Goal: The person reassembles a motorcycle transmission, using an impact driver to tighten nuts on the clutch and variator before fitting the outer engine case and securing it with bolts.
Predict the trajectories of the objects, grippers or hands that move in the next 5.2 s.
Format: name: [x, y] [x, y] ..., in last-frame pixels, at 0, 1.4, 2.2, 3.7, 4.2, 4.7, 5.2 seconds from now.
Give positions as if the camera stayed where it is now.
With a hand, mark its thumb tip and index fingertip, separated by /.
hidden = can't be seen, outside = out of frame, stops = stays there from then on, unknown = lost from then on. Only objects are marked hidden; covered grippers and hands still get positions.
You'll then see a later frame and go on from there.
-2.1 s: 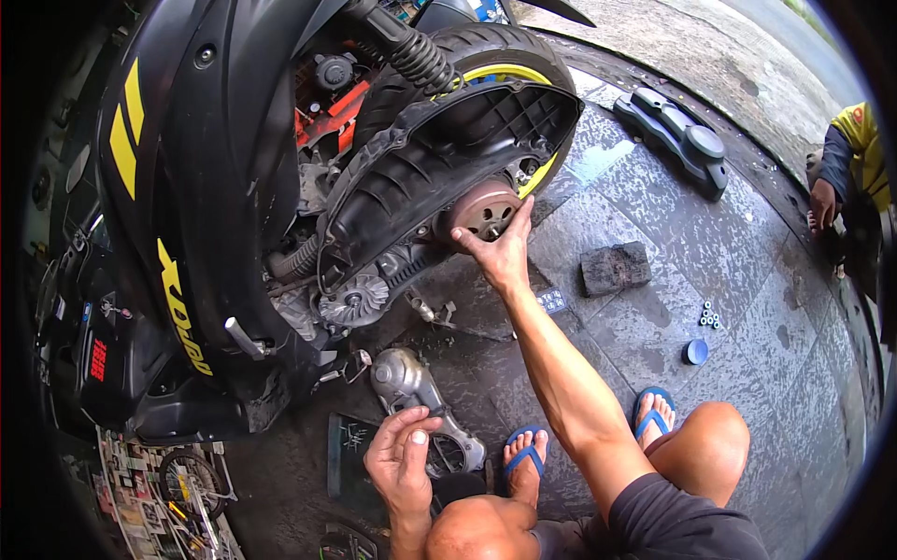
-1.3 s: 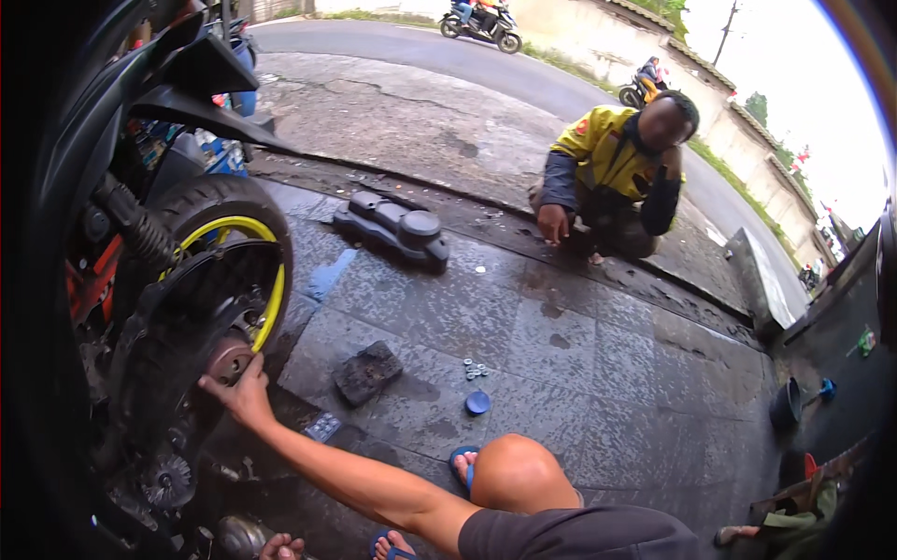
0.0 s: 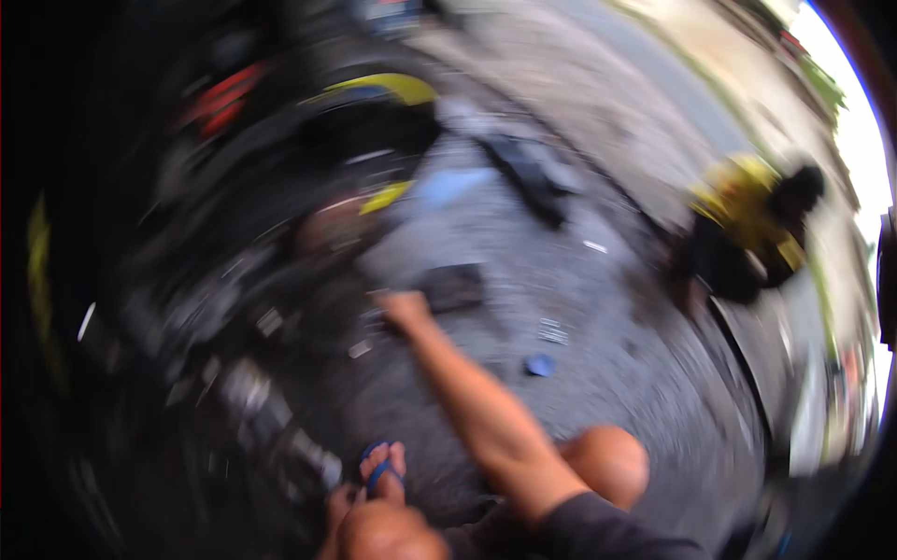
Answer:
left hand: [365, 491]/[363, 494] [356, 538]/[361, 539] [225, 461]/[220, 460] [230, 435]/[237, 436] [244, 486]/[231, 454] [427, 518]/[414, 481] [442, 535]/[425, 491]
right hand: [373, 300]/[386, 309] [489, 320]/[483, 302] [562, 309]/[561, 291] [266, 440]/[244, 416] [297, 319]/[310, 302] [333, 254]/[346, 243] [330, 247]/[344, 239]

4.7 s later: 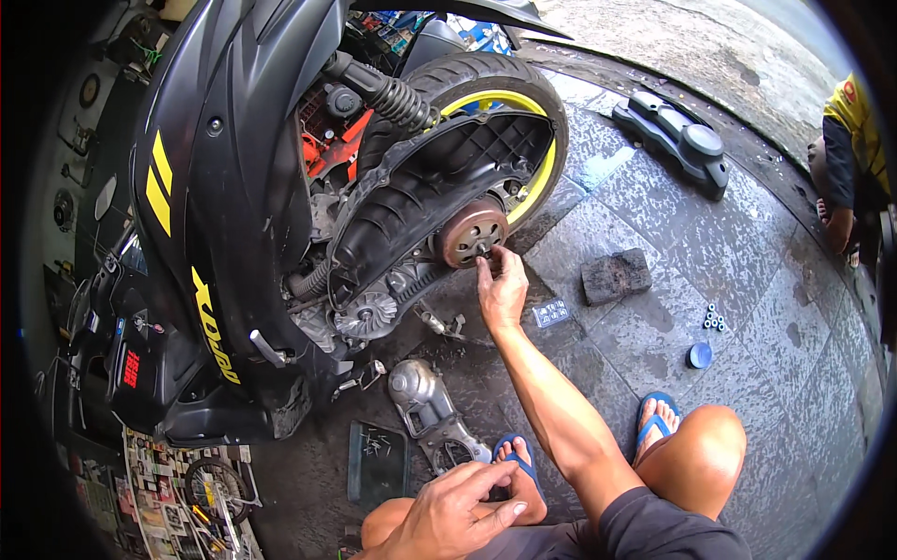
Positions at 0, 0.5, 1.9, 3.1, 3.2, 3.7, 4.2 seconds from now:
left hand: [516, 504]/[514, 468] [520, 522]/[518, 479] [517, 535]/[520, 484] [511, 539]/[514, 486] unknown
right hand: [483, 259]/[495, 248] [480, 253]/[493, 244] [486, 250]/[497, 249] [485, 279]/[500, 252] [483, 264]/[503, 242] [494, 241]/[475, 264] [630, 298]/[640, 263]

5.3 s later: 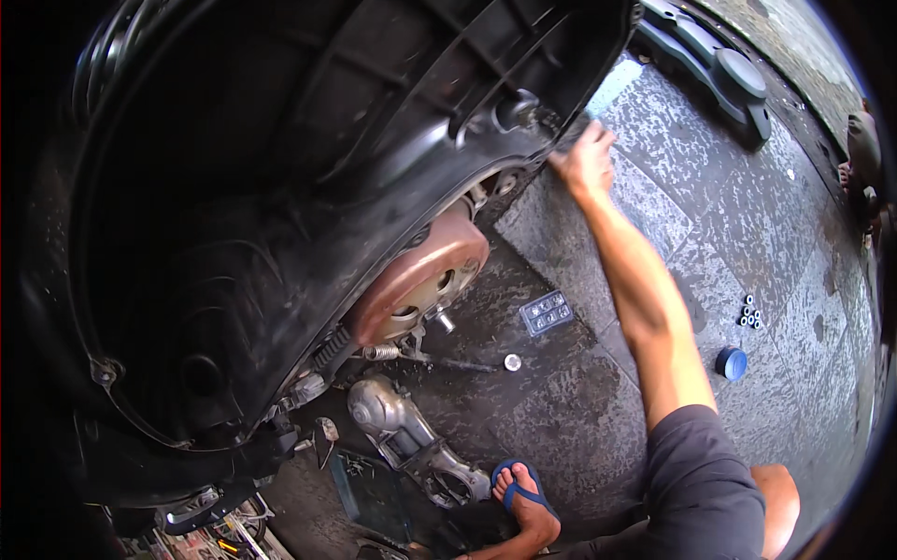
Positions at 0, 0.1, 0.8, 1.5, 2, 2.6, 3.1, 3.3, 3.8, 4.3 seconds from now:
flat ring wrench: hidden hidden hidden hidden outside outside [414, 554] [420, 549] hidden hidden
left hand: outside/[463, 559] outside/[459, 557] outside/[490, 546] outside [481, 540]/[487, 536] outside outside/[407, 559] [400, 559]/[405, 559] [409, 550]/[412, 556] outside
right hand: [550, 156]/[594, 129] [571, 151]/[617, 129] [517, 186]/[527, 153] [579, 267]/[587, 264] [718, 296]/[731, 271] [685, 338]/[710, 317] [760, 257]/[764, 236] [760, 282]/[766, 261] [767, 317]/[773, 298] [774, 318]/[779, 301]

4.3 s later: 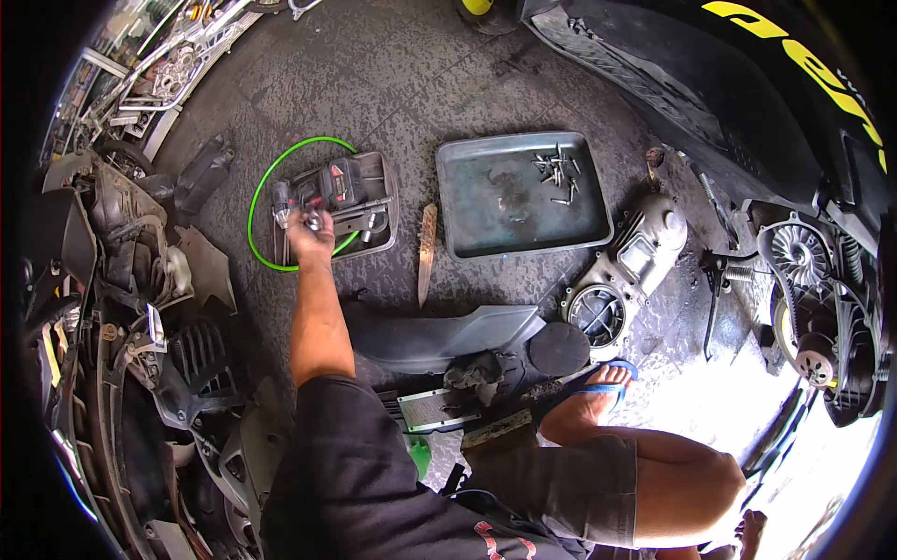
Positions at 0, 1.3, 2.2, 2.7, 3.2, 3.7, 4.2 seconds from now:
cordless impact driver: [329, 186] [329, 186] [329, 186] [329, 186] [329, 186] [320, 183] [341, 214]
short chrome socket: [313, 221] [635, 341] [680, 358] [647, 353] hidden hidden hidden
long steel socket: [367, 227] [704, 343] [772, 263] [784, 260] hidden hidden hidden
left hand: [302, 210]/[310, 214] [657, 315]/[650, 337] [685, 346]/[675, 357] [651, 341]/[643, 350] [590, 279]/[586, 277] [357, 172]/[309, 169] [335, 183]/[339, 189]
right hand: [721, 500]/[725, 499] [709, 365]/[708, 367] [775, 272]/[760, 287] [792, 268]/[773, 259] [694, 352]/[692, 363] [793, 541]/[796, 535] [765, 530]/[762, 529]

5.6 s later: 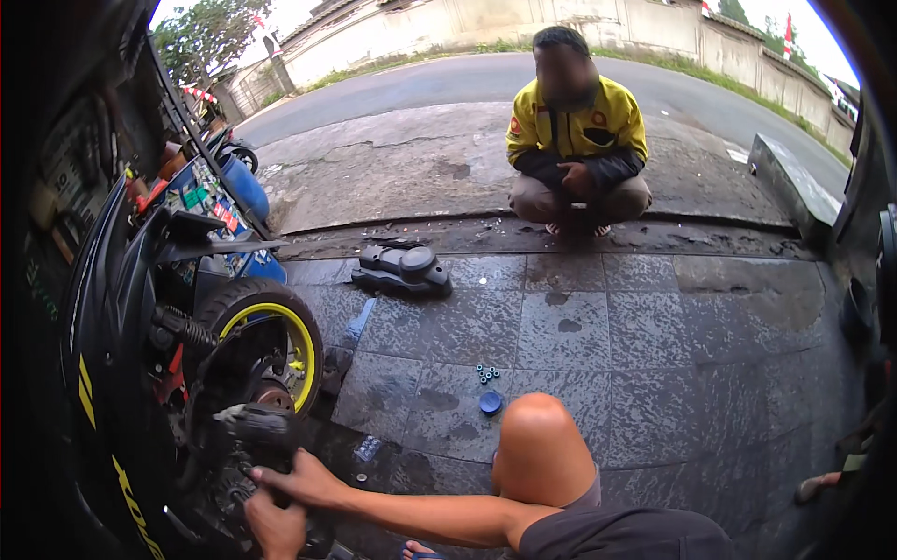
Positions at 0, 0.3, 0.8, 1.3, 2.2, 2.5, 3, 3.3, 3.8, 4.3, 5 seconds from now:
cordless impact driver: [266, 434] [301, 429] [300, 434] [294, 455] [318, 471] [317, 493] [315, 497] [301, 495] [342, 462] [344, 452] [336, 451]
short chrome socket: hidden hidden hidden hidden [246, 500] [246, 504] [245, 503] [244, 498] [295, 438] [303, 429] [295, 426]
left hand: [304, 496]/[287, 489] [334, 489]/[314, 479] [322, 492]/[307, 483] [299, 485]/[299, 474] [232, 504]/[242, 490] [230, 503]/[245, 493] [231, 504]/[242, 491] [229, 492]/[244, 484] [285, 433]/[301, 432] [291, 430]/[307, 425] [282, 428]/[300, 423]
right hand: [260, 469]/[262, 444] [287, 452]/[287, 437] [283, 457]/[284, 443] [291, 482]/[285, 468] [317, 504]/[297, 484] [324, 523]/[307, 510] [318, 526]/[301, 513] [304, 524]/[291, 516] [341, 486]/[331, 469] [341, 468]/[338, 461] [332, 466]/[324, 455]

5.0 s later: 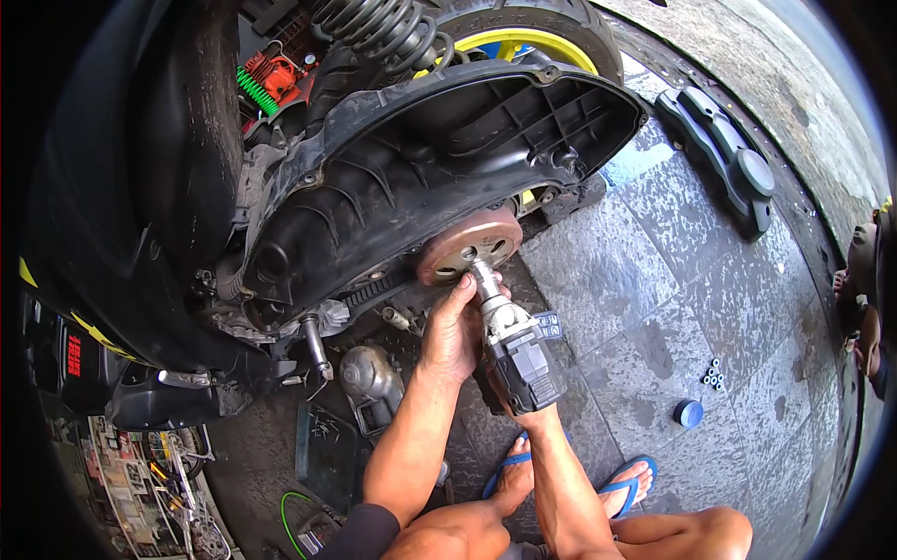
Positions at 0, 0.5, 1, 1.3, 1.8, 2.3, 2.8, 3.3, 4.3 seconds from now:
cordless impact driver: [519, 361] [515, 366] [513, 371] [511, 373] [514, 373] [509, 373] [510, 377] [510, 375] [538, 395]
short chrome socket: [484, 277] [477, 280] [473, 286] [473, 287] [473, 289] [471, 289] [472, 291] [472, 291] [489, 314]
left hand: [462, 275]/[496, 277] [498, 372]/[493, 348] [490, 374]/[487, 351] [492, 376]/[492, 349] [487, 378]/[485, 355] [490, 374]/[481, 349] [486, 379]/[472, 355] [482, 375]/[469, 355] [453, 290]/[487, 306]
right hand: [492, 369]/[495, 352] [488, 380]/[491, 354] [485, 375]/[491, 348] [485, 375]/[491, 346] [480, 380]/[487, 353] [483, 381]/[489, 344] [477, 380]/[485, 357] [475, 380]/[482, 351] [517, 401]/[510, 383]

